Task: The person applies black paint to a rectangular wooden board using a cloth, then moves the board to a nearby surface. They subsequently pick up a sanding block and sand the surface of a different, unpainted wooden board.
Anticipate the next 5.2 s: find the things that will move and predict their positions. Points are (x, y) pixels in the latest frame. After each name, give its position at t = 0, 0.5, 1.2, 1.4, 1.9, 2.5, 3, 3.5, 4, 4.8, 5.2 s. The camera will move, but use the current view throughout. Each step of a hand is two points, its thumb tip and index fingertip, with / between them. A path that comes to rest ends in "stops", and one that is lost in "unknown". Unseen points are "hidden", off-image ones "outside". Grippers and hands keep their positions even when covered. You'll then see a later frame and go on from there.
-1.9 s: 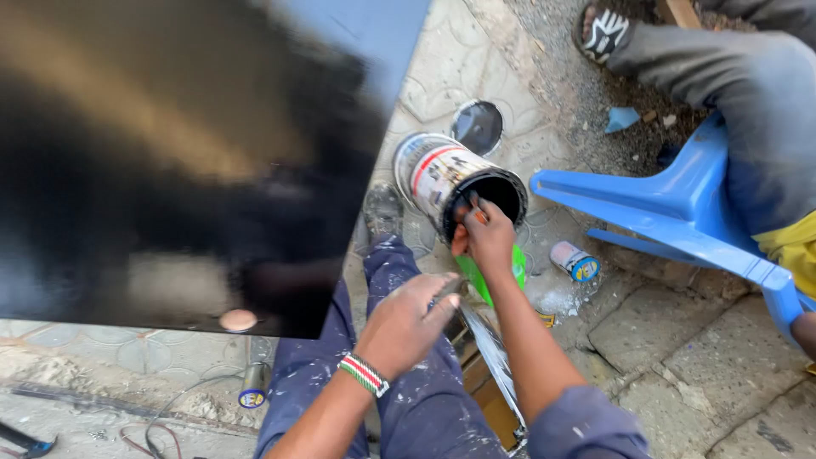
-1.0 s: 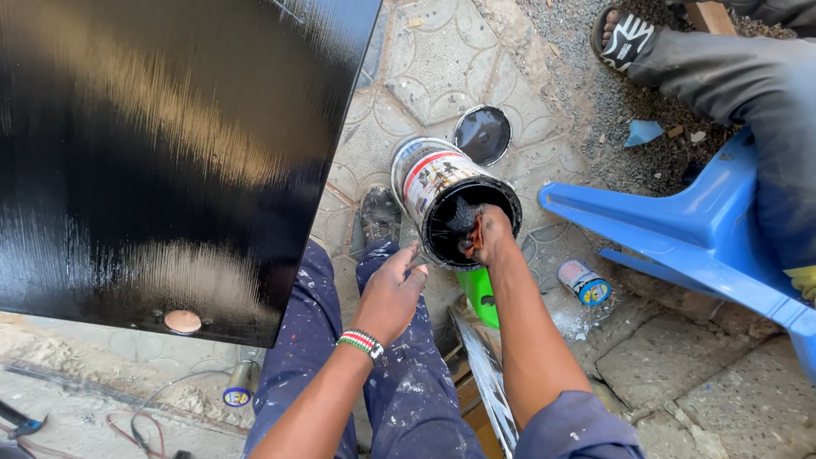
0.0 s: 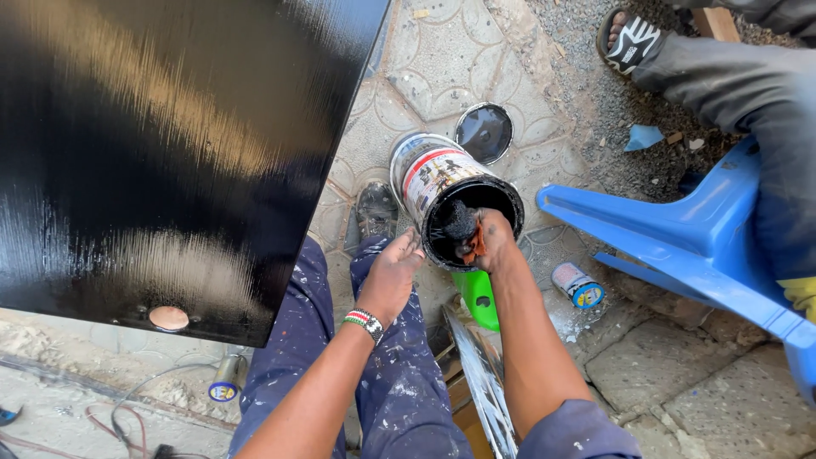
paint-soaked orange cloth: (464, 229) (458, 232) (130, 165) (20, 144) outside outside (116, 90) (44, 224) outside outside (459, 243)
left hand: (422, 252)/(411, 230) (422, 254)/(414, 232) outside outside outside outside outside outside outside outside (386, 349)/(404, 311)
right hand: (466, 221)/(469, 223) (470, 208)/(461, 216) (84, 125)/(125, 124) (17, 127)/(10, 118) outside outside (111, 53)/(151, 95) (69, 231)/(87, 235) (6, 324)/(8, 340) (30, 394)/(23, 387) (459, 250)/(462, 233)

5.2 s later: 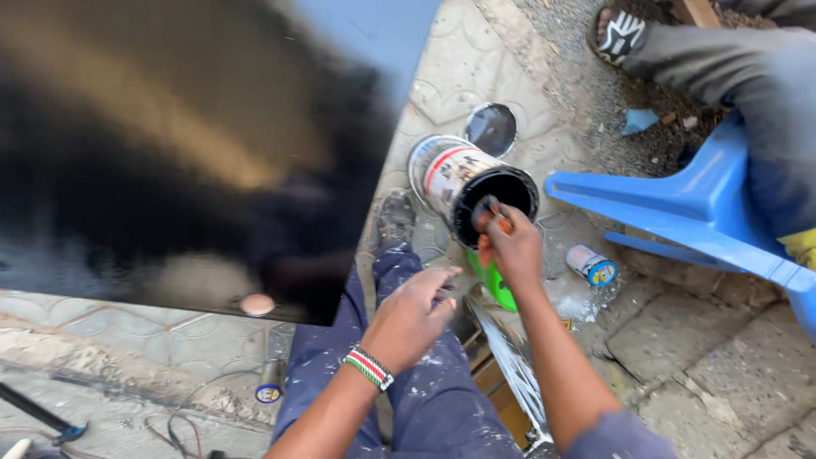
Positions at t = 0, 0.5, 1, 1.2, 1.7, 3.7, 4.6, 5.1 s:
paint-soaked orange cloth: (490, 219) (480, 201) (477, 205) (483, 222) (478, 222) (108, 313) outside (43, 203)
left hand: (450, 303)/(459, 272) (464, 272)/(455, 258) (460, 265)/(450, 247) (454, 254)/(441, 233) (453, 253)/(440, 221) outside outside outside
right hand: (491, 225)/(491, 210) (477, 196)/(476, 191) (475, 202)/(470, 200) (483, 206)/(482, 209) (479, 215)/(483, 215) (142, 279)/(134, 279) outside (50, 199)/(57, 192)

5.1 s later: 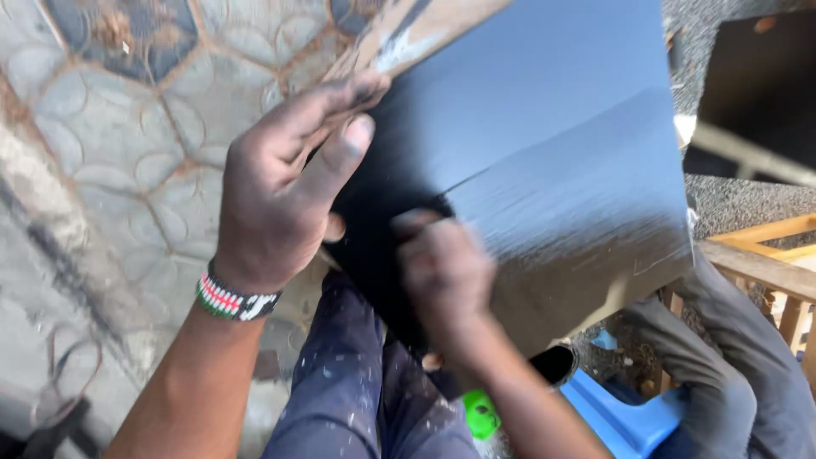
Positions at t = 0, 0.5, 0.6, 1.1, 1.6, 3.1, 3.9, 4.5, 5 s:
paint-soaked orange cloth: (414, 226) (291, 299) (364, 234) (298, 269) (627, 88) (507, 342) (507, 360) (538, 377) (590, 333)
left hand: (356, 129)/(364, 83) (365, 86)/(373, 48) (370, 71)/(378, 28) (395, 34)/(403, 2) (389, 16)/outside (581, 430)/(555, 407) (527, 379)/(511, 355) (520, 374)/(507, 355) (530, 344)/(534, 344)
right hand: (431, 233)/(428, 226) (332, 301)/(332, 309) (382, 262)/(371, 270) (318, 255)/(330, 276) (592, 107)/(572, 104) (515, 340)/(508, 337) (513, 356)/(511, 353) (542, 365)/(543, 372) (610, 324)/(584, 307)

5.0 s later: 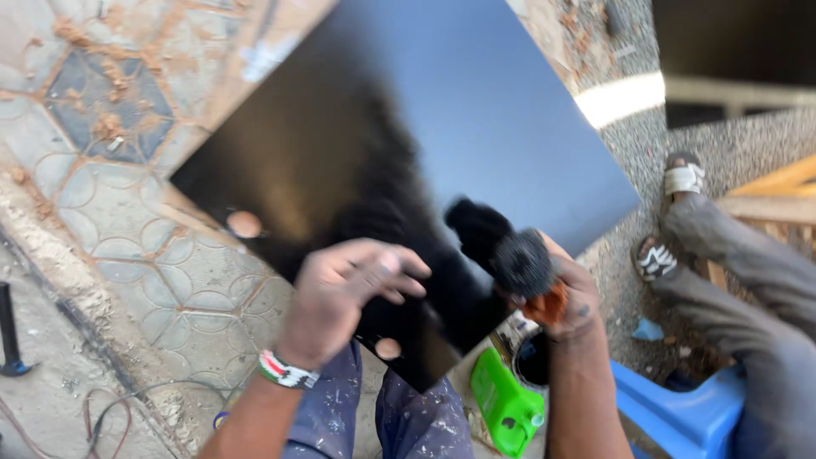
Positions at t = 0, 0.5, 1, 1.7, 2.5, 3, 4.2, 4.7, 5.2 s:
paint-soaked orange cloth: (529, 274) (324, 109) outside outside (152, 181) outside (200, 156) (344, 255) outside
left hand: (399, 261)/(419, 269) (108, 63)/(129, 55) outside (186, 19)/(204, 43) (247, 35)/(235, 52) (253, 44)/(233, 60) (217, 14)/(203, 32) (196, 164)/(209, 178) (525, 397)/(550, 408)
right hand: (543, 258)/(520, 250) (339, 110)/(340, 103) outside/(514, 3) outside (171, 181)/(188, 200) outside (212, 145)/(220, 138) (348, 258)/(352, 247) (566, 438)/(539, 431)

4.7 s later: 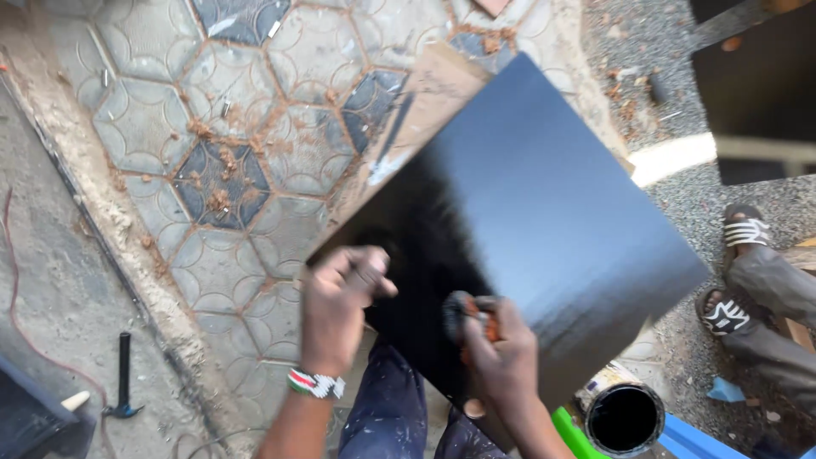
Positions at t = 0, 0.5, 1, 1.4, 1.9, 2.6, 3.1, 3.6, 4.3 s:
paint-soaked orange cloth: (467, 319) outside outside outside outside outside outside (680, 330) (693, 116)
left hand: (380, 256)/(383, 264) (638, 453)/outside outside outside outside outside outside/(536, 449) (344, 392)/(343, 375) (378, 364)/(398, 358)
right hand: (471, 321)/(472, 311) outside outside outside outside outside outside/(589, 451) (655, 314)/(642, 306) (652, 135)/(637, 145)

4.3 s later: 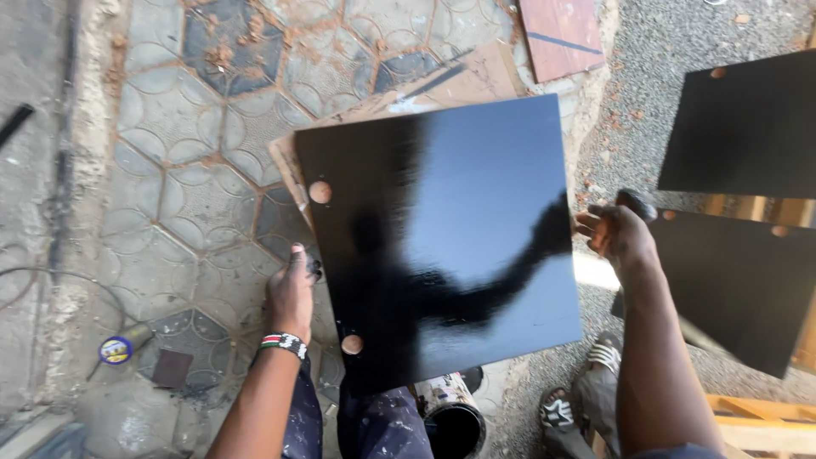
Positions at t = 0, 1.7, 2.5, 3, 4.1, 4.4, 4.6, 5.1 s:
glossy black wooden board with two round holes: (436, 242) (444, 259) (189, 225) outside outside outside outside outside
paint-soaked orange cloth: (630, 210) (608, 260) (382, 231) (204, 89) outside outside outside outside
left hand: (299, 245)/(315, 259) (294, 226)/(283, 277) outside outside outside outside outside outside
right hand: (599, 208)/(585, 213) (584, 269)/(573, 254) (361, 237)/(367, 211) (175, 74)/(176, 62) outside outside outside outside

